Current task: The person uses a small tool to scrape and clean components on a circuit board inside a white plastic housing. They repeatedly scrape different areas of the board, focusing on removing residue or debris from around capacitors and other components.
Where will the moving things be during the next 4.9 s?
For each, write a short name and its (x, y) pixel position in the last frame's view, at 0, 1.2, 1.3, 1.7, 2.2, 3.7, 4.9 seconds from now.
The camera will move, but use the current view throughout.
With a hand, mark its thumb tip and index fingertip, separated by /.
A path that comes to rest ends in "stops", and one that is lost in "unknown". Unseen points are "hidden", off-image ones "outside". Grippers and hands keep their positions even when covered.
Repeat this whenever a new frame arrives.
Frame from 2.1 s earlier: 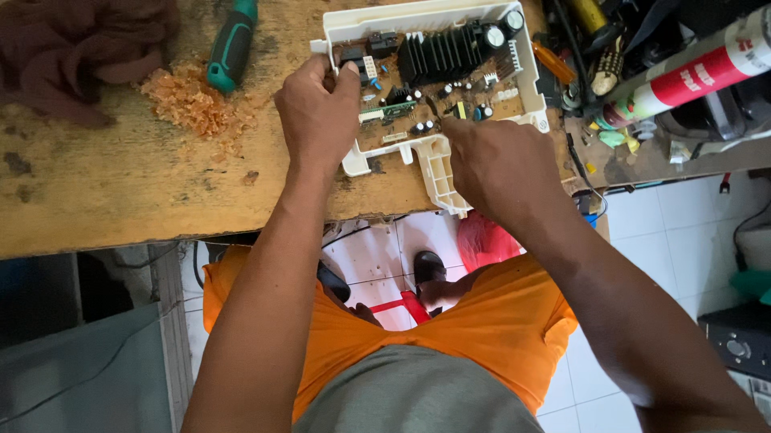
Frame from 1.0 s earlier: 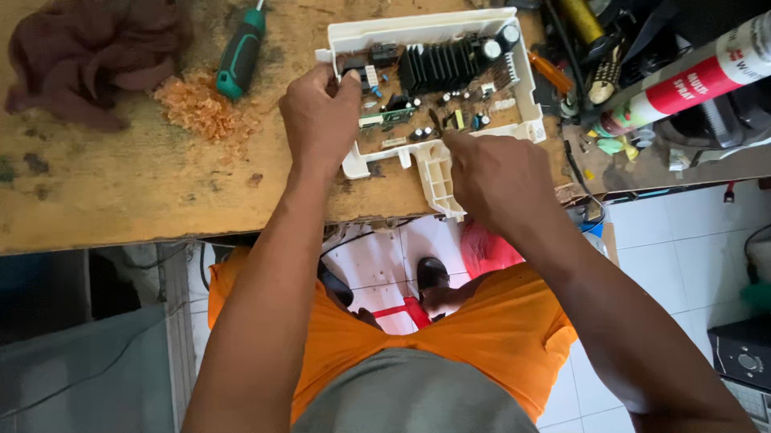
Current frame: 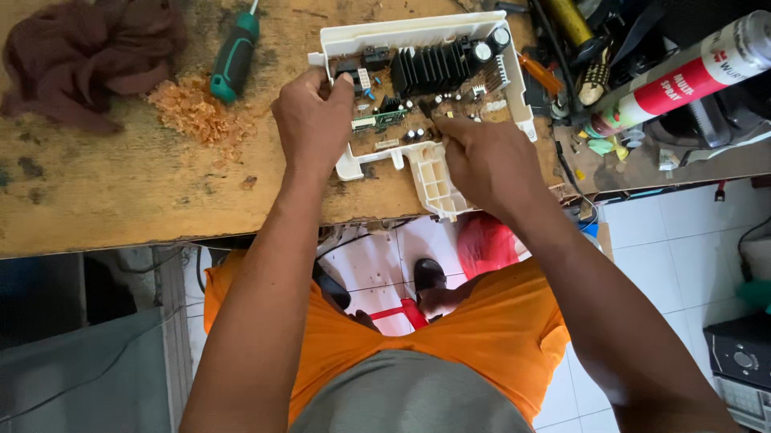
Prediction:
right hand: (454, 141)/(440, 121) (451, 133)/(436, 133) (449, 133)/(437, 137) (452, 140)/(433, 124) (445, 132)/(427, 119) (446, 128)/(429, 127) (455, 142)/(441, 139)

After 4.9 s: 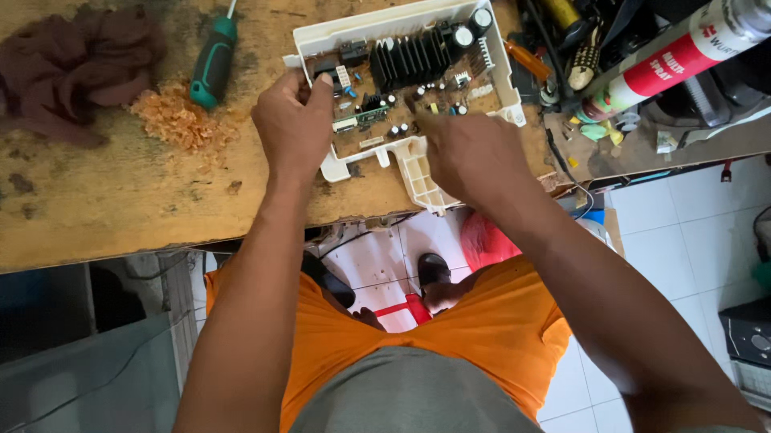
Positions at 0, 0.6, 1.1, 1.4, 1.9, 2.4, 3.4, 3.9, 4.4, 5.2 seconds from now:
thin metal scraping tool: (412, 108) (413, 112) (416, 117) (415, 109) (414, 105) (408, 101) (416, 96) (417, 91) (474, 144) (451, 127)
right hand: (439, 134)/(426, 132) (438, 142)/(426, 131) (441, 138)/(444, 143) (445, 131)/(439, 130) (444, 123)/(442, 132) (447, 124)/(446, 134) (442, 114)/(446, 115) (432, 91)/(415, 94) (457, 130)/(439, 144) (429, 121)/(424, 115)

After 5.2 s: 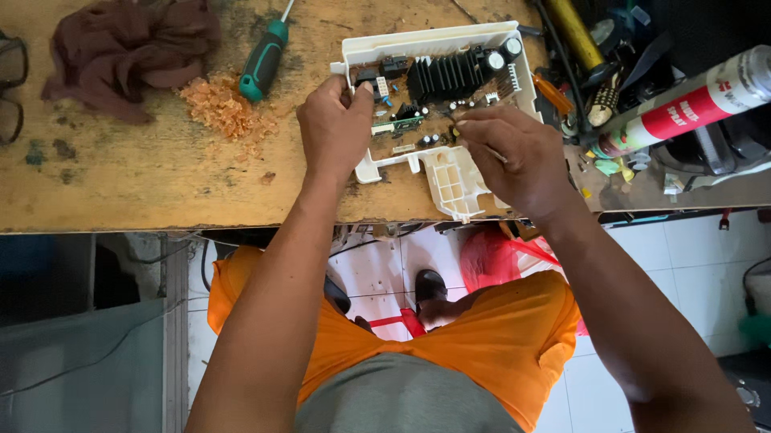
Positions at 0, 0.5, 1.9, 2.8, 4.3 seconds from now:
thin metal scraping tool: (484, 144) (447, 123) (484, 70) (476, 64) (479, 87)
right hand: (464, 136)/(461, 131) (454, 144)/(450, 145) (462, 78)/(464, 85) (448, 76)/(458, 86) (457, 94)/(460, 97)

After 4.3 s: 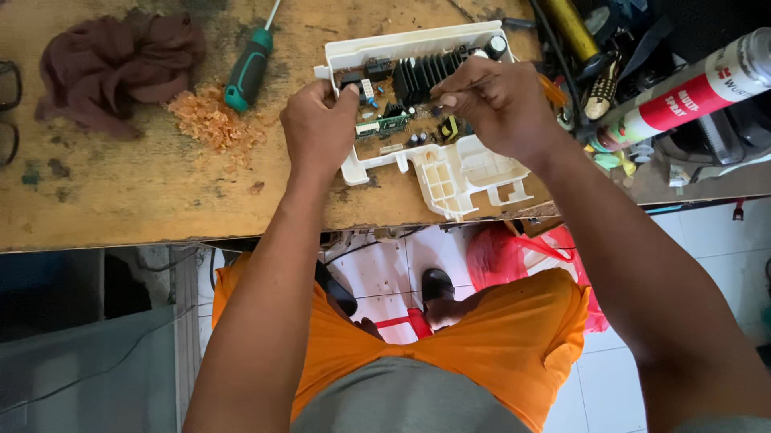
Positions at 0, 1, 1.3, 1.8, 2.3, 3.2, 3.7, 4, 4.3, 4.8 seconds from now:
thin metal scraping tool: (464, 88) (465, 55) (470, 60) (465, 74) (455, 53) (488, 69) (469, 114) (457, 121) (434, 115) (481, 93)
right hand: (441, 96)/(445, 99) (446, 54)/(452, 61) (446, 67)/(443, 85) (444, 80)/(443, 98) (433, 62)/(436, 68) (460, 70)/(471, 80) (446, 111)/(450, 113) (442, 121)/(448, 129) (436, 124)/(442, 136) (460, 97)/(460, 96)

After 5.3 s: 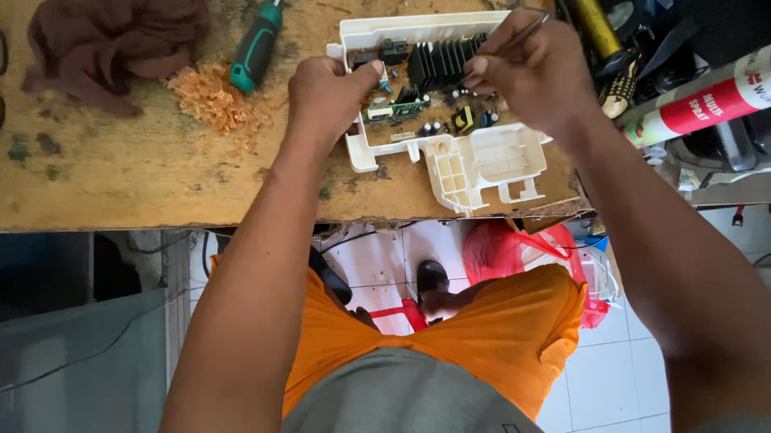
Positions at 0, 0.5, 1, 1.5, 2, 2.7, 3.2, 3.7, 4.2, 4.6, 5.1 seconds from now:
thin metal scraping tool: (504, 51) (487, 83) (481, 70) (513, 53) (497, 60) (522, 53) (517, 64) (474, 93) (481, 72) (471, 99) (461, 101)
right hand: (471, 63)/(481, 64) (462, 89)/(470, 96) (463, 71)/(474, 82) (486, 50)/(506, 53) (483, 56)/(495, 66) (491, 52)/(508, 51) (491, 59)/(501, 62) (460, 92)/(458, 105) (456, 80)/(461, 94) (457, 101)/(460, 108) (463, 91)/(452, 101)

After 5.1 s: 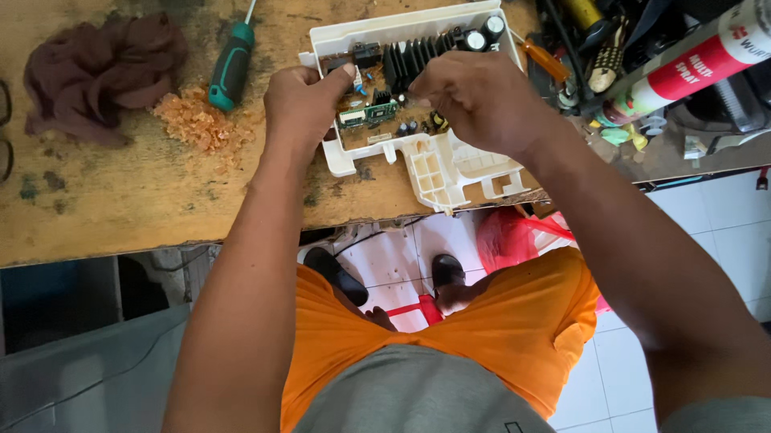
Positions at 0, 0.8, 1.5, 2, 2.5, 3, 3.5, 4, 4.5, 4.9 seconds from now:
thin metal scraping tool: (428, 96) (421, 31) (433, 86) (418, 29) (418, 33) (448, 57) (439, 77) (450, 89) (439, 91) (419, 30)
left hand: (350, 67)/(314, 103) (350, 70)/(314, 102) (351, 71)/(329, 103) (350, 72)/(325, 103) (349, 68)/(335, 98) (349, 68)/(331, 99) (351, 69)/(328, 105) (350, 67)/(317, 101) (352, 73)/(329, 103) (351, 74)/(337, 102)
right hand: (429, 86)/(419, 97) (410, 40)/(415, 52) (426, 82)/(425, 90) (407, 44)/(414, 54) (406, 41)/(414, 50) (425, 69)/(433, 80) (419, 79)/(425, 78) (439, 83)/(434, 100) (432, 81)/(433, 99) (407, 52)/(415, 55)

